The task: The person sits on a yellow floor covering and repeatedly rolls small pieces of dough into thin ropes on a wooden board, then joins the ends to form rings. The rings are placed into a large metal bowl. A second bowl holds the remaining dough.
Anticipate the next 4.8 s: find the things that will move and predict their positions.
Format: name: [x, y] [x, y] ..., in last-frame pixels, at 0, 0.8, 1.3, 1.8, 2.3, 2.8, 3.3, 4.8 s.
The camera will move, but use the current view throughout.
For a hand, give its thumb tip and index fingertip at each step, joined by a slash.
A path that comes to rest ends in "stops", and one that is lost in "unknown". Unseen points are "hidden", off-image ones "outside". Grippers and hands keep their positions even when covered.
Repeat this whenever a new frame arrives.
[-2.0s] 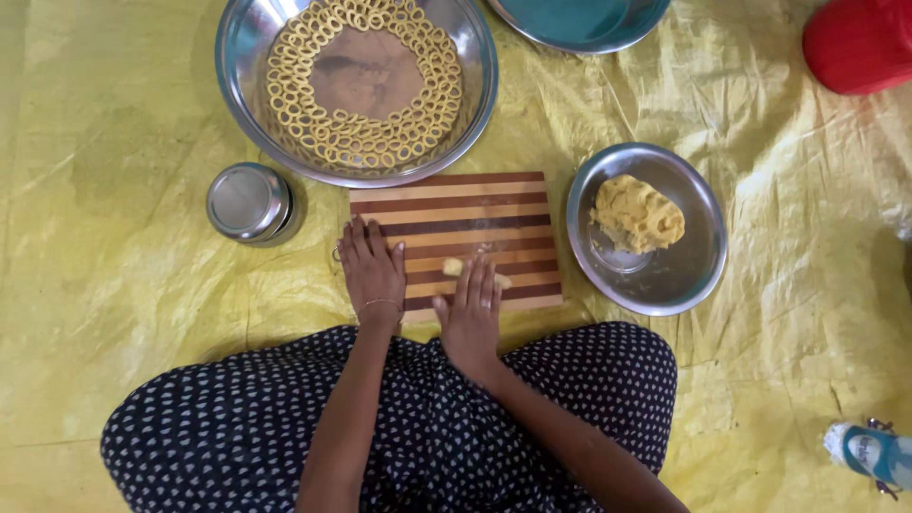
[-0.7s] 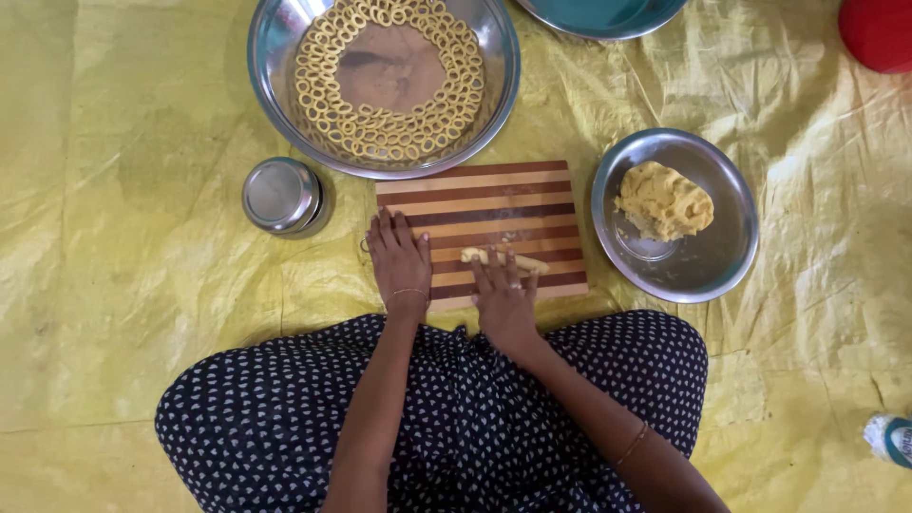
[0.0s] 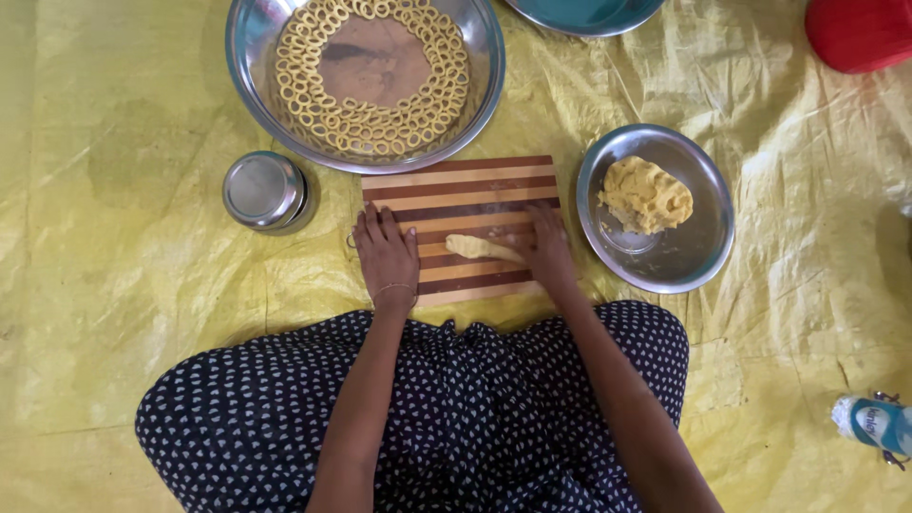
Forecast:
small piece of yellow dough: [484, 249] [486, 249] [487, 249] [488, 197] [482, 242] [489, 212] [486, 195] [482, 245]
right hand: [508, 238]/[532, 216] [464, 181]/[476, 189] [456, 276]/[481, 252] [490, 136]/[503, 138] [447, 249]/[474, 214] [448, 192]/[474, 160] [453, 161]/[483, 129] [519, 220]/[515, 217]

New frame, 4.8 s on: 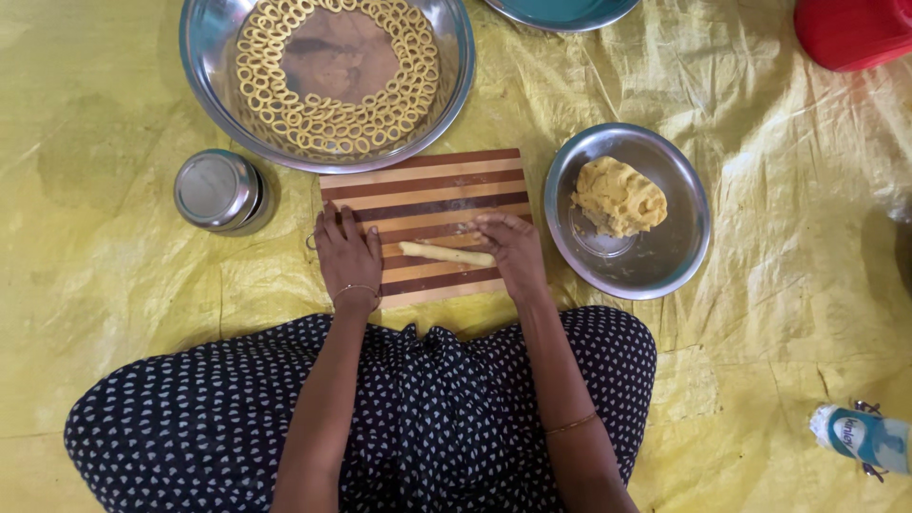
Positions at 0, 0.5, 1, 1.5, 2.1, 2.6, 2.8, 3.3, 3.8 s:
small piece of yellow dough: [450, 254] [452, 254] [439, 253] [479, 218] [478, 213] [468, 242] [496, 211] [475, 215] [488, 194]
right hand: [490, 228]/[484, 225] [500, 223]/[496, 236] [400, 256]/[457, 225] [466, 180]/[503, 153] [445, 233]/[499, 182] [473, 248]/[454, 236] [501, 211]/[487, 202] [490, 221]/[492, 190] [474, 189]/[472, 182]

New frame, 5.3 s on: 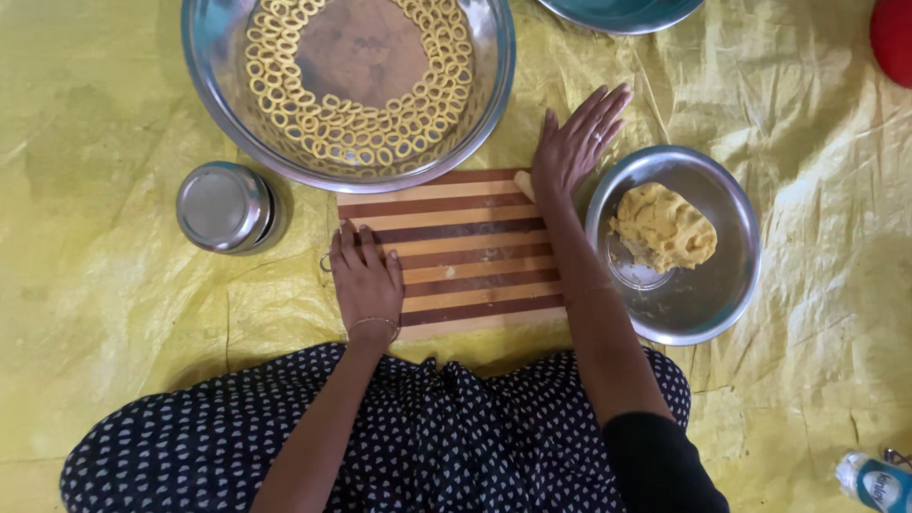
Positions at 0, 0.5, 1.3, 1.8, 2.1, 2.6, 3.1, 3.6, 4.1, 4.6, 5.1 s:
small piece of yellow dough: [530, 188] [505, 265] [498, 273] [500, 267] [502, 263] [504, 258] hidden hidden hidden hidden [479, 279]
right hand: [551, 102]/[611, 81] [453, 288]/[494, 253] [512, 276]/[549, 247] [493, 222]/[493, 197] [487, 192]/[498, 204] [506, 269]/[515, 261] [472, 226]/[498, 210] [471, 227]/[503, 211] [480, 204]/[502, 206] [488, 177]/[532, 150] [473, 304]/[477, 294]

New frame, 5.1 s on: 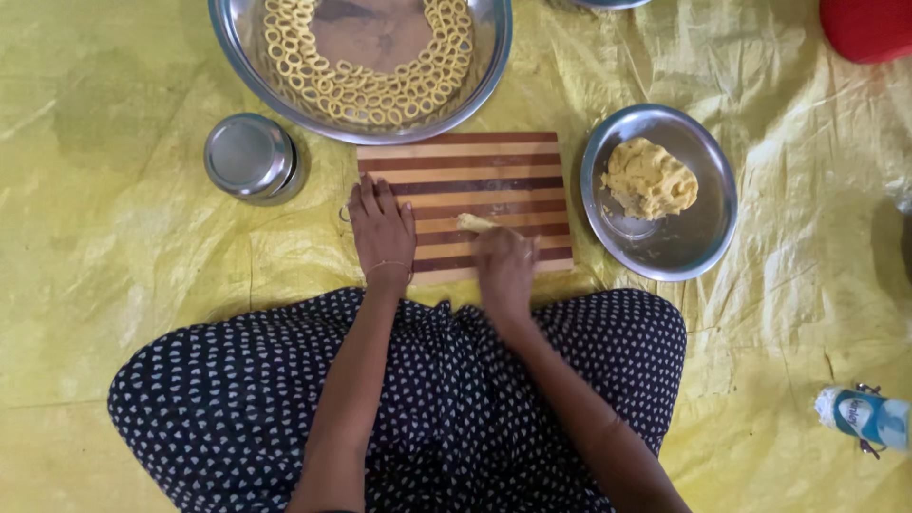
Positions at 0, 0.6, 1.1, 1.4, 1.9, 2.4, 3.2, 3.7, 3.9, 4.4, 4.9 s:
left hand: [406, 203]/[379, 180] [405, 201]/[378, 179] [400, 203]/[374, 181] [400, 202]/[375, 182] [400, 203]/[376, 182] [401, 203]/[376, 182] [401, 203]/[376, 181] [481, 237]/[477, 230] [489, 238]/[479, 238] [482, 239]/[478, 240] [480, 240]/[477, 240]
right hand: [479, 248]/[482, 242] [522, 209]/[508, 211] [545, 203]/[548, 186] [552, 185]/[537, 169] [548, 203]/[539, 162] [546, 202]/[539, 164] [554, 191]/[541, 161] [539, 202]/[509, 175] [534, 200]/[507, 175] [524, 208]/[500, 177] [525, 206]/[499, 176]

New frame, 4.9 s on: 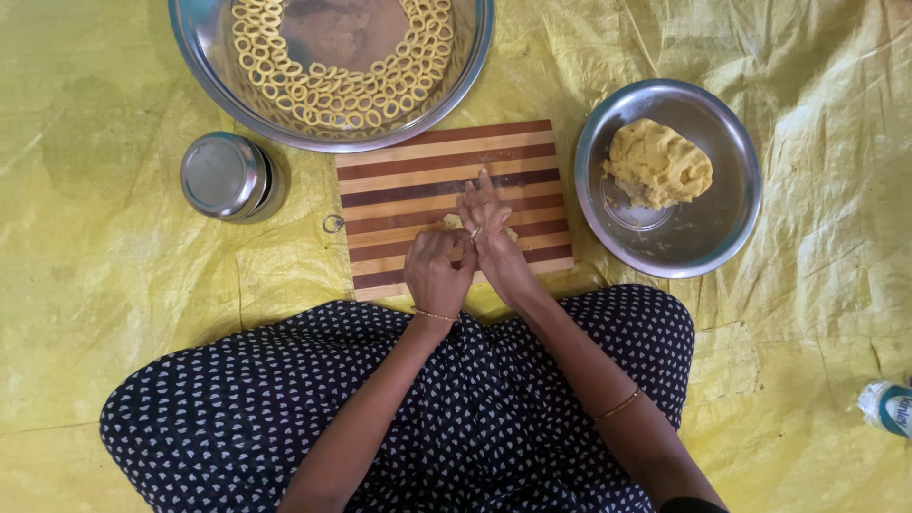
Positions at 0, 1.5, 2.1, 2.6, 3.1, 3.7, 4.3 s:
right hand: [507, 205]/[485, 172] [497, 213]/[474, 178] [490, 217]/[465, 183] [534, 191]/[483, 171] [524, 199]/[474, 175] [528, 197]/[486, 169] [525, 194]/[485, 172]

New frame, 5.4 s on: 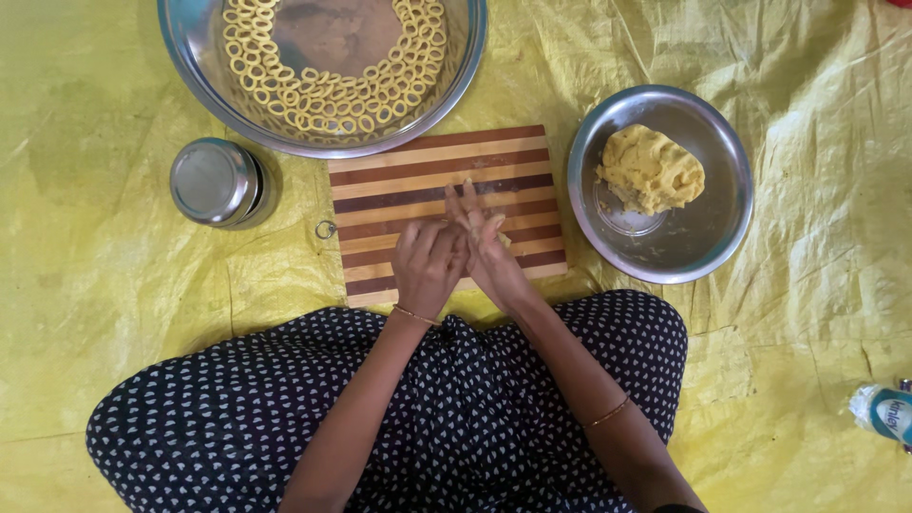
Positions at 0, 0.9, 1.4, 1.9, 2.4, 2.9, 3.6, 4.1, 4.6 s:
small piece of yellow dough: hidden [463, 238] [476, 209] [487, 200] [480, 243] [444, 248] [472, 219] [471, 232] [472, 241]
left hand: [463, 236]/[460, 229] [445, 241]/[435, 220] [412, 257]/[363, 192] [413, 255]/[366, 191] [385, 208]/[389, 196] [343, 195]/[348, 182] [373, 218]/[370, 209] [389, 258]/[372, 213] [386, 250]/[370, 217]
right hand: [503, 208]/[470, 179] [475, 227]/[496, 186] [434, 199]/[464, 157] [446, 157]/[483, 127] [449, 273]/[446, 239] [444, 252]/[434, 241] [492, 208]/[484, 197] [455, 229]/[489, 194] [465, 252]/[455, 238]

